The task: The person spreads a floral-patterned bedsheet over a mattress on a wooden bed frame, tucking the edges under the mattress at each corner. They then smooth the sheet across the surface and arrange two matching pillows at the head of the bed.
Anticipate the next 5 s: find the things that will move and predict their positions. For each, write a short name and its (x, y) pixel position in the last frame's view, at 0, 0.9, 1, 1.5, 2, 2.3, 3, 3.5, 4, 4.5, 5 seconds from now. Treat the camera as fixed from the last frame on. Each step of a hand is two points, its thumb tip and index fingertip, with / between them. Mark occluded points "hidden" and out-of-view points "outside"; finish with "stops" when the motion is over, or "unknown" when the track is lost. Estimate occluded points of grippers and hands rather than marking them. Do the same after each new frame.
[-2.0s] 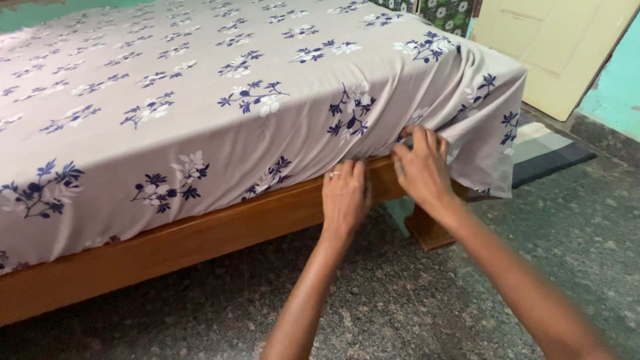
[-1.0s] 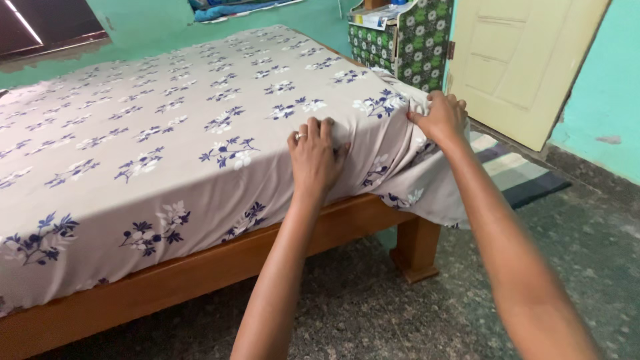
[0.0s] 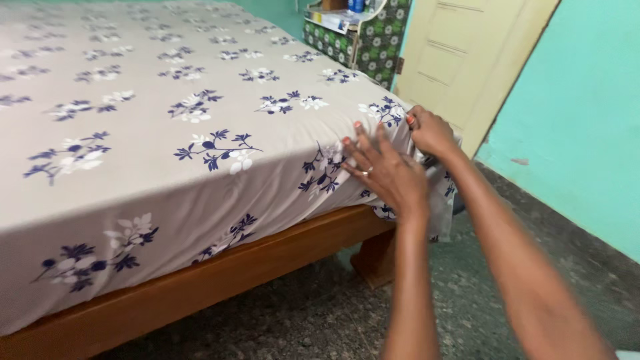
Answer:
floral bedsheet: (200, 130) (222, 135) (225, 134) (265, 121) (299, 122) (277, 128) (253, 132) (265, 128) (270, 132) (276, 132) (288, 131)
left hand: (400, 155)/(378, 124) (407, 158)/(405, 146) (406, 165)/(407, 149) (387, 184)/(390, 167) (411, 203)/(406, 186) (408, 196)/(405, 186) (402, 200)/(396, 185) (419, 202)/(413, 181) (411, 186)/(391, 172) (431, 184)/(408, 170) (433, 169)/(423, 152)
right hand: (410, 118)/(412, 117) (410, 126)/(412, 118) (416, 133)/(417, 118) (419, 155)/(408, 151) (429, 170)/(419, 165) (421, 178)/(413, 174) (448, 129)/(452, 126) (448, 131)/(440, 139) (402, 170)/(401, 164) (461, 127)/(465, 133) (419, 181)/(421, 161)

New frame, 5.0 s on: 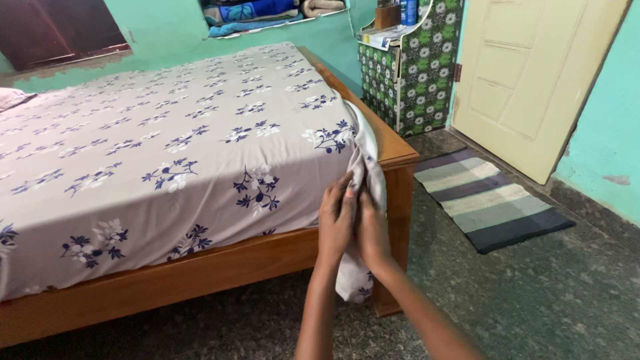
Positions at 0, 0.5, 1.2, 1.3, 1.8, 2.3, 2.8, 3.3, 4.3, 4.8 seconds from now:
floral bedsheet: (195, 158) (197, 161) (201, 156) (199, 156) (200, 155) (185, 154) (196, 137) (196, 130) (189, 122) (193, 123)
left hand: (349, 190)/(349, 173) (358, 208)/(357, 181) (339, 208)/(344, 184) (340, 209)/(345, 182) (349, 205)/(361, 186) (345, 160)/(345, 155) (350, 116)/(349, 107) (342, 119)/(340, 110) (325, 107)/(326, 97) (330, 112)/(330, 98)
right hand: (356, 201)/(359, 181) (368, 159)/(379, 134) (351, 188)/(362, 163) (349, 203)/(358, 179) (358, 226)/(355, 219) (356, 118)/(353, 112) (356, 126)/(351, 120) (357, 136)/(353, 126) (343, 115)/(340, 115) (339, 116)/(334, 101)

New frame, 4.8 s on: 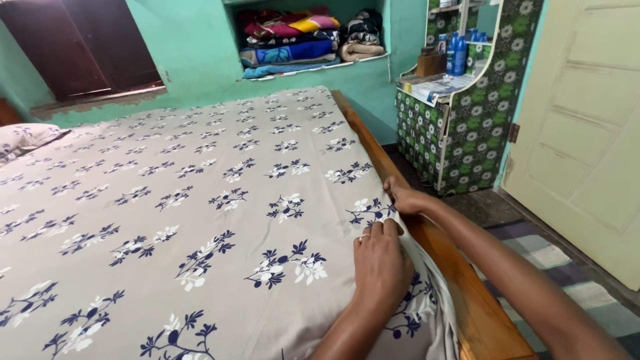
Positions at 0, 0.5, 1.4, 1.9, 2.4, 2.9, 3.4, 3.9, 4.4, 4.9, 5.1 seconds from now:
floral bedsheet: (215, 228) (212, 224) (211, 280) (202, 300) (197, 331) (208, 328) (219, 318) (221, 315) (218, 322) (221, 311) (223, 303)
left hand: (396, 252)/(397, 231) (390, 243)/(391, 222) (384, 237)/(392, 224) (395, 261)/(400, 243) outside/(432, 354) outside/(430, 358) outside/(420, 346) outside/(431, 352) outside outside outside
right hand: (388, 207)/(383, 187) (386, 209)/(387, 183) (430, 276)/(424, 273) (432, 262)/(427, 246) (438, 304)/(445, 280) (436, 341)/(438, 319) (435, 333)/(435, 327) outside/(437, 331) outside outside outside

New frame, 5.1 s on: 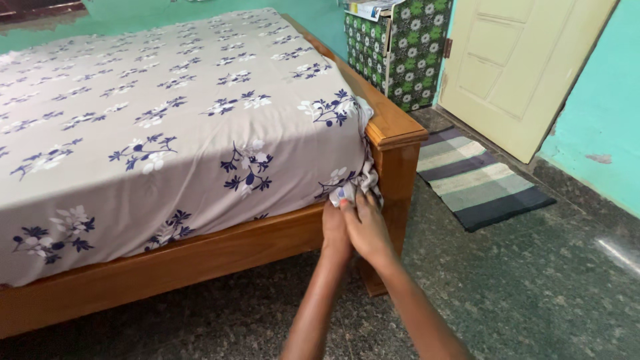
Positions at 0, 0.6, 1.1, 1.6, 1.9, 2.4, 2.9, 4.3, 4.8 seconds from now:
left hand: (361, 203)/(362, 196) (317, 188)/(329, 178) (319, 181)/(331, 173) (355, 196)/(358, 188) (366, 191)/(360, 191) (378, 214)/(376, 210) (370, 220)/(363, 209) (382, 198)/(368, 194) (360, 207)/(363, 208)
right hand: (344, 200)/(356, 185) (433, 190)/(433, 183) (365, 220)/(360, 191) (379, 184)/(394, 183) (383, 213)/(388, 214) (377, 167)/(389, 167) (387, 188)/(387, 190) (397, 198)/(393, 206) (377, 194)/(370, 195)

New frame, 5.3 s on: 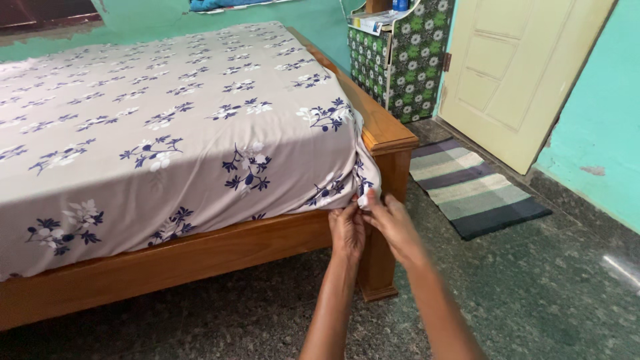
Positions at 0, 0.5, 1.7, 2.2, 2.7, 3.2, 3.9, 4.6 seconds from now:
floral bedsheet: (188, 138) (189, 139) (193, 138) (195, 135) (199, 132) (199, 134) (200, 134) (204, 137)
left hand: (355, 199)/(351, 188) (353, 209)/(343, 194) (323, 182)/(327, 177) (341, 188)/(334, 173) (343, 169)/(319, 116) (344, 172)/(319, 119) (358, 127)/(353, 120) (357, 119)/(351, 112)
right hand: (372, 194)/(368, 195) (368, 197)/(381, 187) (360, 171)/(347, 169) (361, 139)/(341, 133) (361, 144)/(339, 139) (350, 163)/(336, 156) (332, 165)/(348, 160) (338, 178)/(351, 150)

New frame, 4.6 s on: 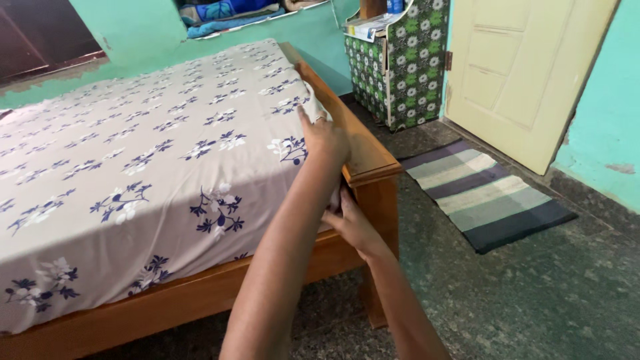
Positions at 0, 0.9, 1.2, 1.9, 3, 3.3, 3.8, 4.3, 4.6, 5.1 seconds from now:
floral bedsheet: (175, 178) (152, 181) (156, 180) (166, 179) (123, 100) (120, 68) (130, 51) (160, 93) (172, 120) (193, 123)
left hand: (340, 141)/(334, 133) (323, 177)/(319, 149) (290, 154)/(279, 142) (327, 166)/(328, 146) (334, 150)/(324, 126) (325, 115)/(322, 117) (331, 122)/(319, 115) (348, 152)/(340, 149) (358, 186)/(362, 185) (364, 174)/(369, 175)
right hand: (318, 210)/(334, 176) (338, 139)/(331, 132) (337, 130)/(336, 126) (348, 141)/(343, 108) (347, 150)/(362, 117) (349, 158)/(362, 121) (339, 152)/(355, 125) (365, 180)/(373, 152) (416, 273)/(433, 223) (438, 264)/(449, 221)

